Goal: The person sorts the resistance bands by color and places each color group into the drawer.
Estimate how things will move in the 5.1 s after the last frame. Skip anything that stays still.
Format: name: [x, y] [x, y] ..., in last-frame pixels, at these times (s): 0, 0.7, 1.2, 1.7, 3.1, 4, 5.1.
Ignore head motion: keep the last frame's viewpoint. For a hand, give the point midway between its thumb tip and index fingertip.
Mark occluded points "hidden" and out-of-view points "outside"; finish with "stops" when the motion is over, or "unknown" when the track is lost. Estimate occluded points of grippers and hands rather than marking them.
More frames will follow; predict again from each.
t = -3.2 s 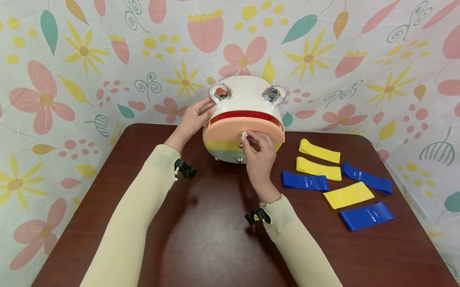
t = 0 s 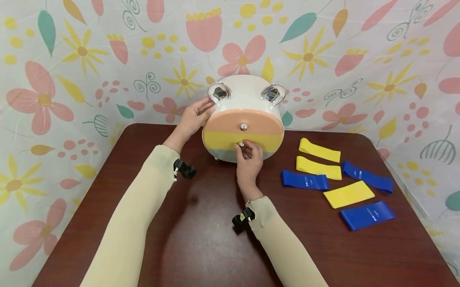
yellow drawer with silver knob: [241, 141] [241, 141] [242, 144] [243, 148] [242, 158] stops
right hand: [247, 143] [248, 144] [247, 148] [248, 155] [246, 175] [269, 178] [362, 174]

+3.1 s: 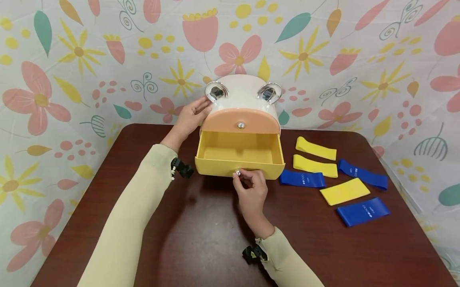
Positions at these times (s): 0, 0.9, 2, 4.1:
right hand: [243, 173] [266, 176] [357, 171] [370, 189]

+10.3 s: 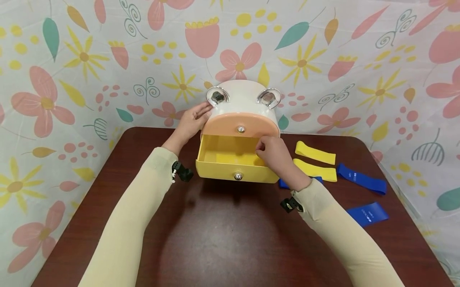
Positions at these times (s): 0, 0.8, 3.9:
right hand: [266, 151] [264, 141] [340, 172]

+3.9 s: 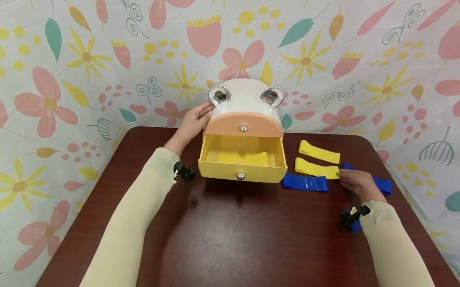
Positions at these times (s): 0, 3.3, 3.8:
yellow resistance band: [317, 170] [327, 124] [285, 118]
right hand: [345, 172] [351, 102] [307, 96]

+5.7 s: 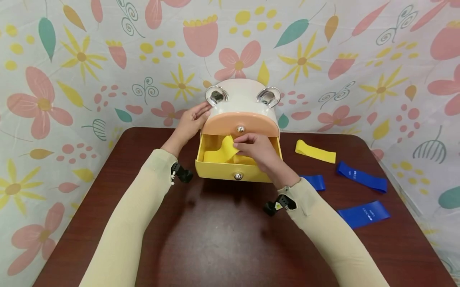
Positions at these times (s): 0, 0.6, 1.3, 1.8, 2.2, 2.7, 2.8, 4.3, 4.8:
yellow resistance band: [223, 151] [234, 154] [235, 157] stops
right hand: [241, 143] [250, 148] [255, 152] [257, 153] [256, 153] [266, 142] [271, 138] unknown

